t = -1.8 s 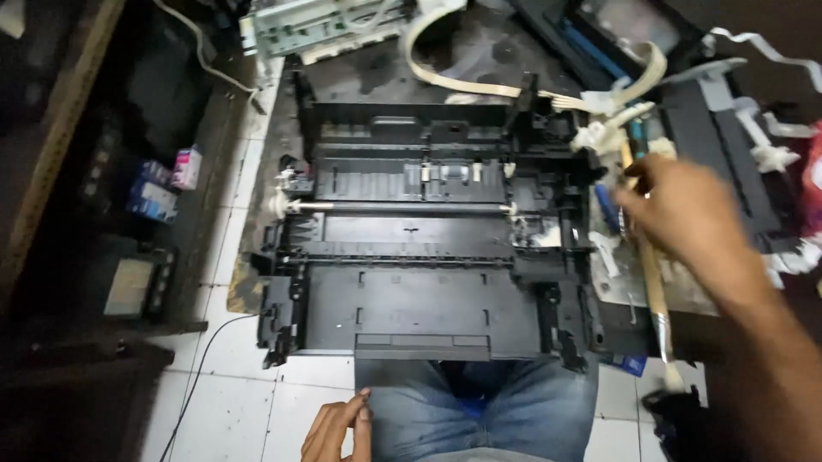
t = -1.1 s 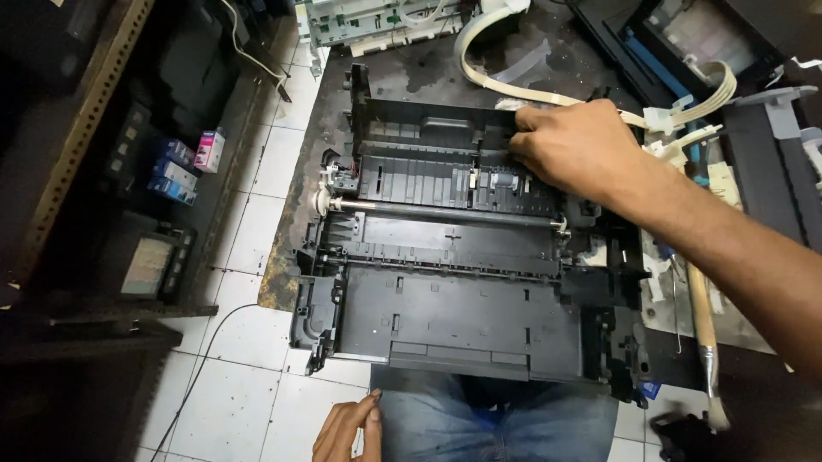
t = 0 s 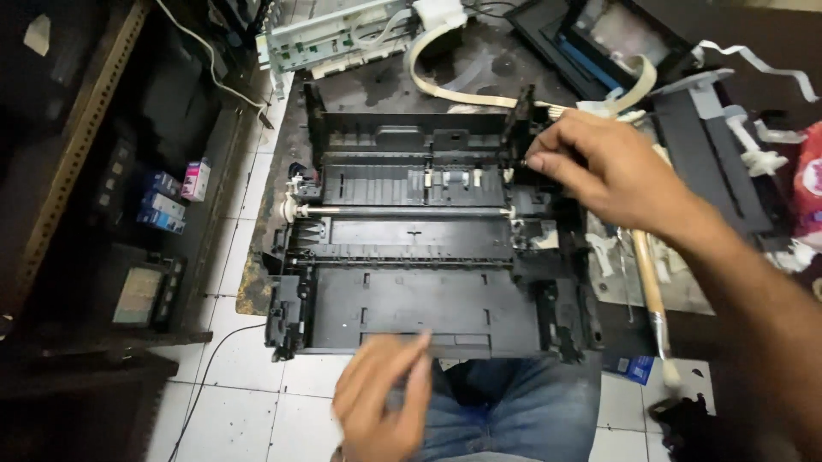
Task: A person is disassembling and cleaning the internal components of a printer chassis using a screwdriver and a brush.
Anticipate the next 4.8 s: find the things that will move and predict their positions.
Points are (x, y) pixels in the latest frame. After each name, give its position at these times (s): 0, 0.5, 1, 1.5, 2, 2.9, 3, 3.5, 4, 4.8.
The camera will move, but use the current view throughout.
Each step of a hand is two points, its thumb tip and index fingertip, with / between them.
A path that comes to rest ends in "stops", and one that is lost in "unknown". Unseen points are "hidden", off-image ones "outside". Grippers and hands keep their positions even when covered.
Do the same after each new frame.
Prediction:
small metal spring: hidden (574, 260) (531, 248) (543, 244) (540, 245) hidden hidden hidden hidden hidden
left hand: (427, 363)/(428, 337) (571, 277)/(575, 246) (526, 263)/(527, 259) (537, 253)/(538, 240) (534, 251)/(536, 250) (481, 293)/(475, 294) (480, 299)/(470, 308) (460, 309)/(456, 317) (467, 316)/(461, 322) (469, 319)/(461, 325)
right hand: (541, 164)/(546, 161) (587, 263)/(583, 268) (578, 254)/(574, 257) (557, 251)/(550, 251) (556, 252)/(546, 254) (713, 220)/(718, 221) (714, 220)/(720, 219) outside (726, 238)/(732, 229) (708, 219)/(706, 210)

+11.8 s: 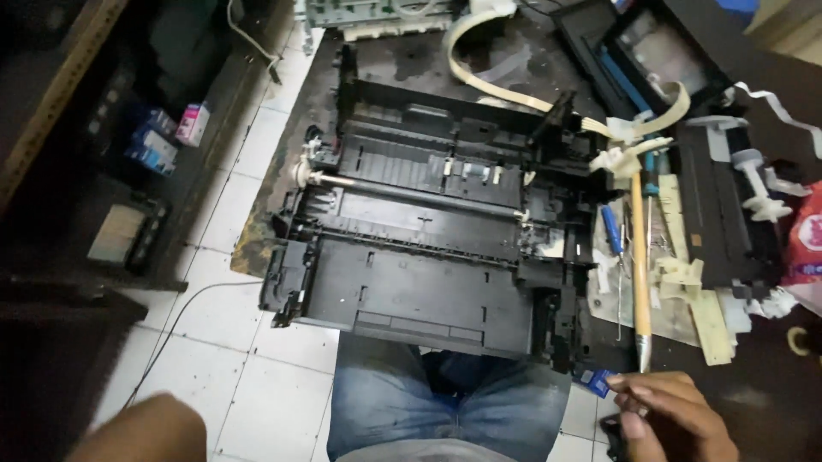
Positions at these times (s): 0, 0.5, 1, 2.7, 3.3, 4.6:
right hand: (626, 417)/(644, 392) (626, 437)/(632, 405) (560, 387)/(586, 357) (613, 373)/(619, 344) (555, 345)/(562, 336) (568, 347)/(579, 330)

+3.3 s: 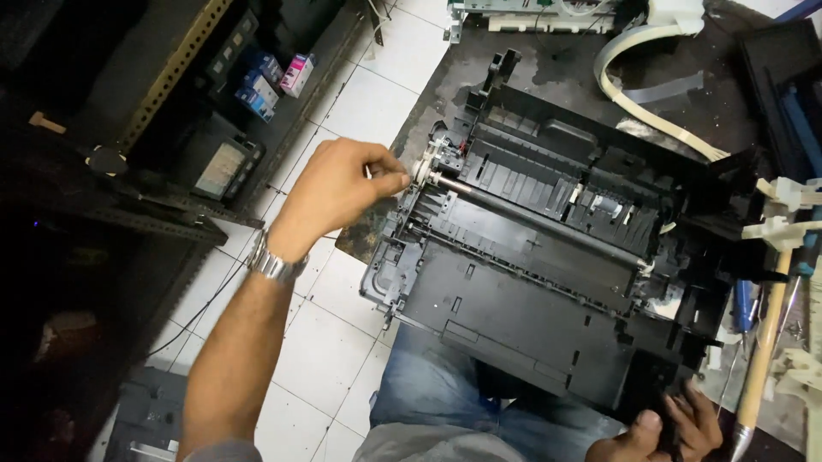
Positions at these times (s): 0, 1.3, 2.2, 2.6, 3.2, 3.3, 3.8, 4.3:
left hand: (403, 183)/(399, 177) (406, 182)/(407, 181) (415, 184)/(410, 181) (409, 176)/(405, 172) (400, 182)/(405, 181) (404, 183)/(407, 180) (403, 179)/(398, 171) (389, 176)/(383, 169)
right hand: (657, 415)/(662, 402) (662, 412)/(676, 393) (703, 412)/(713, 394) (782, 349)/(803, 344) (759, 291)/(773, 294) (761, 296)/(776, 295) (738, 353)/(745, 347) (773, 398)/(789, 401)

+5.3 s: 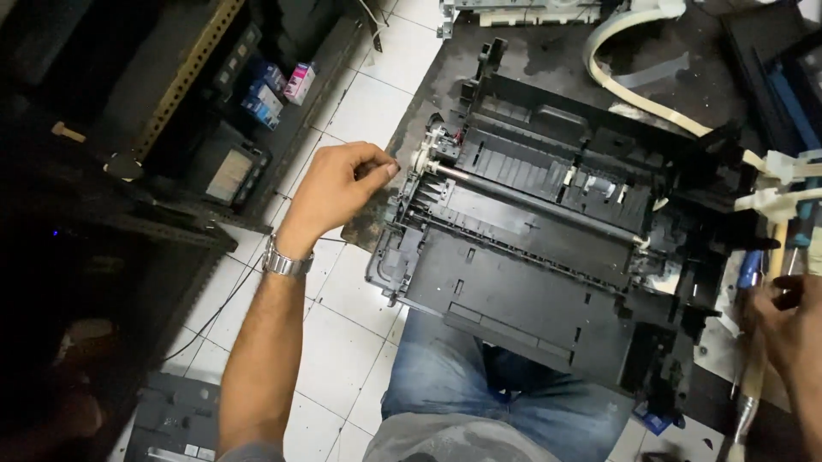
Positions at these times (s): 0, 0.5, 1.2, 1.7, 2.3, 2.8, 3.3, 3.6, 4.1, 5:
metal tweezers: hidden hidden hidden hidden (747, 284) (738, 267) (663, 299) (585, 333) (518, 257) (453, 173)
left hand: (390, 171)/(390, 171) (406, 174)/(402, 170) (407, 177)/(403, 178) (400, 172)/(396, 171) (396, 169)/(390, 170) (386, 163)/(380, 169) (511, 334)/(499, 288) (568, 348)/(571, 330) (486, 278)/(487, 232) (404, 181)/(402, 176)
right hand: (758, 292)/(778, 290) (737, 278)/(746, 285) (739, 270)/(751, 283) (762, 289)/(772, 304) (754, 295)/(765, 297) (733, 279)/(756, 294) unknown

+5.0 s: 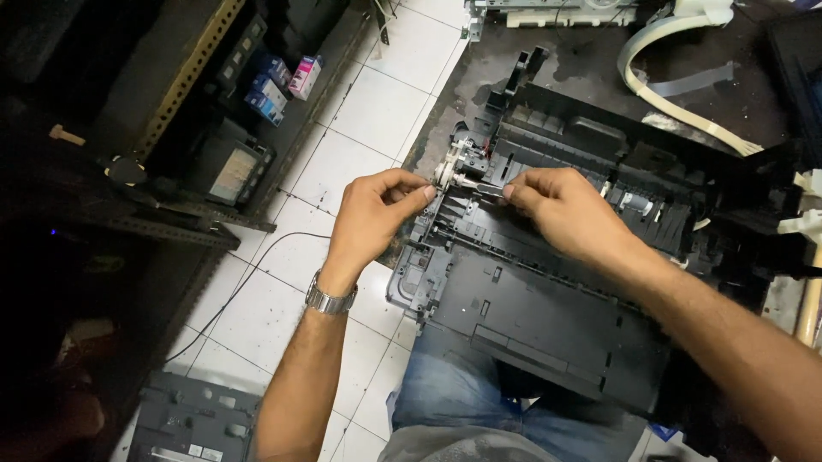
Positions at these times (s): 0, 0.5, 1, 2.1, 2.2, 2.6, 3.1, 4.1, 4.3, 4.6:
metal tweezers: (485, 189) (487, 191) (488, 193) (493, 195) (496, 195) (491, 201) (488, 197) (485, 201) (491, 201) (509, 198)
left hand: (432, 197)/(428, 191) (431, 191)/(429, 193) (429, 192)/(426, 188) (433, 189)/(434, 183) (433, 185)/(436, 181) (425, 181)/(425, 178) (424, 186)/(426, 181) (419, 178)/(418, 180) (408, 170)/(415, 178) (404, 167)/(413, 176)
right hand: (517, 195)/(504, 212) (518, 197)/(511, 210) (523, 200)/(515, 214) (527, 207)/(524, 209) (527, 207)/(525, 210) (525, 210)/(523, 216) (516, 206)/(510, 213) (517, 209)/(515, 210) (526, 207)/(525, 207) (542, 209)/(542, 207)

